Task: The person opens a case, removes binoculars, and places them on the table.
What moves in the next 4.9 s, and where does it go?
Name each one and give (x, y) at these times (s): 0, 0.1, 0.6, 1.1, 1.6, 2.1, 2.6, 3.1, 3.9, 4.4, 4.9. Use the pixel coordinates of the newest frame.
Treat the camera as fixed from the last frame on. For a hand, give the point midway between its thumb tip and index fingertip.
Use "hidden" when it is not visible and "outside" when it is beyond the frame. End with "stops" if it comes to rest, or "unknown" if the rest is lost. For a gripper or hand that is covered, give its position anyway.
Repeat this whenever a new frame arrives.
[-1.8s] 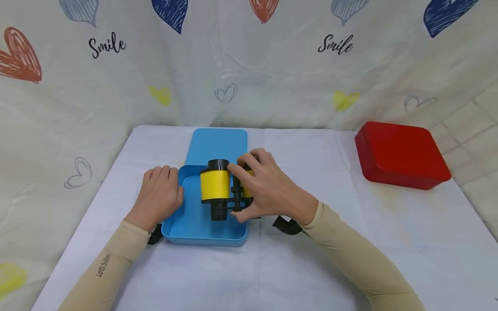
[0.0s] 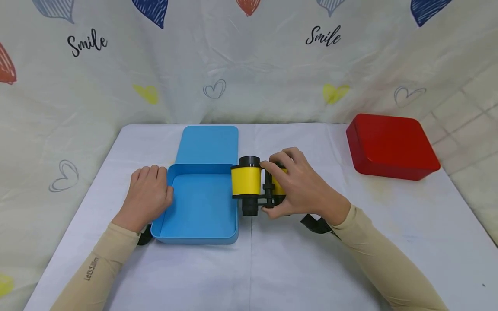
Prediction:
yellow and black binoculars: (266, 185) (269, 185) (272, 187) (273, 188) stops
left hand: (170, 184) (170, 184) (169, 184) (170, 184) (170, 185) (171, 184) (171, 184) (170, 184) (170, 181) (173, 177) (193, 154)
right hand: (268, 189) (270, 189) (274, 191) (274, 192) (273, 196) (272, 198) (272, 197) (271, 197) (271, 195) (293, 185) (332, 169)

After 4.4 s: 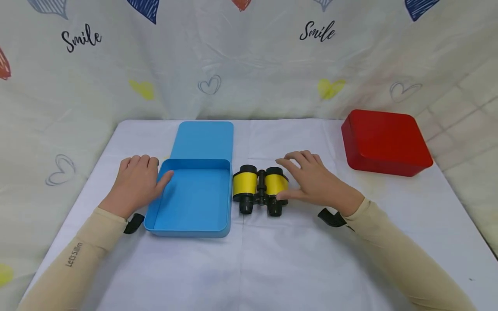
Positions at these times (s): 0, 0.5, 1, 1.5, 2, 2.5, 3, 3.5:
left hand: (167, 172) (186, 150) (229, 131) (272, 119) (315, 124) (341, 140) (352, 144) (365, 152)
right hand: (284, 181) (323, 166) (376, 147) (404, 134) (420, 139) (421, 148) stops

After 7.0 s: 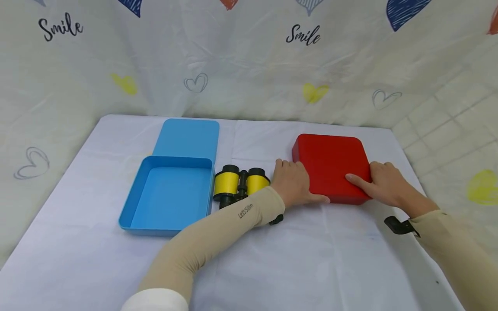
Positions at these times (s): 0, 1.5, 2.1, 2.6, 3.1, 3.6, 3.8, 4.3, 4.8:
red tin lid: (334, 164) (328, 187) (326, 190) (325, 196) stops
red tin box base: (332, 182) (324, 194) (322, 196) (320, 201) stops
left hand: (317, 192) (309, 218) (307, 221) (304, 229) (303, 229) (298, 203) (300, 194) (302, 190) (302, 188)
right hand: (366, 178) (362, 204) (360, 206) (359, 212) (360, 210) (362, 209) (360, 204) (361, 200) (362, 200)

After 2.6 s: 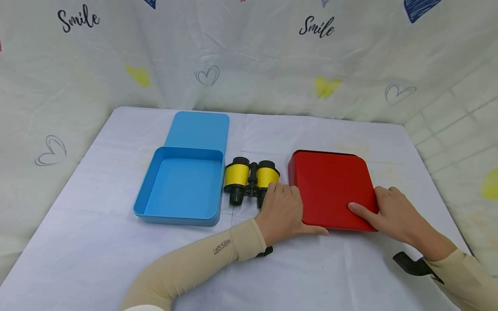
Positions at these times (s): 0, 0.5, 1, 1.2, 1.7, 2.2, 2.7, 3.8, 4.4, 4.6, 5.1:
red tin lid: (335, 190) (336, 190) (337, 189) (337, 190) (337, 190) (337, 191) (338, 190) (339, 187) (337, 183) (334, 182) (332, 177)
left hand: (314, 222) (313, 222) (308, 196) (310, 188) (313, 184) (313, 182) (311, 180) (309, 176) (306, 170) (304, 169) (302, 164)
right hand: (369, 207) (371, 205) (373, 204) (371, 200) (371, 195) (372, 195) (375, 193) (380, 188) (375, 182) (372, 180) (370, 175)

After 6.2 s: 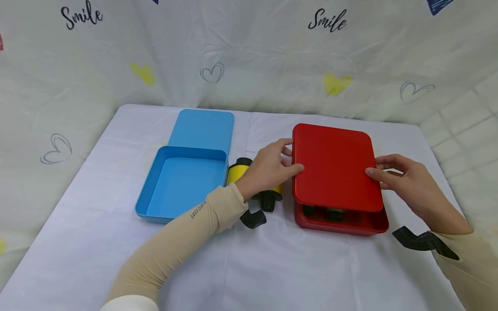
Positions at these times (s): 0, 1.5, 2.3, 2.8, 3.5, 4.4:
red tin lid: (335, 166) (335, 135) (335, 124) (331, 118) (325, 123) (322, 133)
left hand: (304, 154) (305, 123) (307, 113) (304, 109) (301, 114) (300, 130)
right hand: (378, 168) (377, 137) (374, 124) (367, 118) (358, 122) (353, 133)

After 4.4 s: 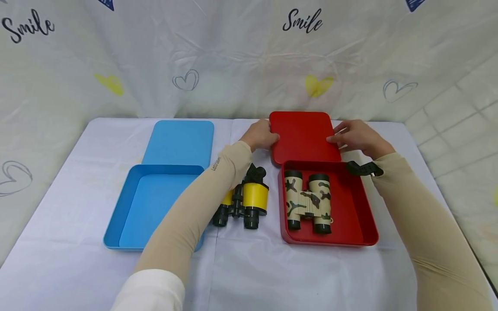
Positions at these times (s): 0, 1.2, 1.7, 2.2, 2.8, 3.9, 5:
left hand: (282, 136) (284, 142) (286, 144) (291, 143) (291, 163) (291, 190) (291, 192)
right hand: (337, 136) (335, 143) (337, 144) (345, 141) (345, 147) (331, 175) (319, 190)

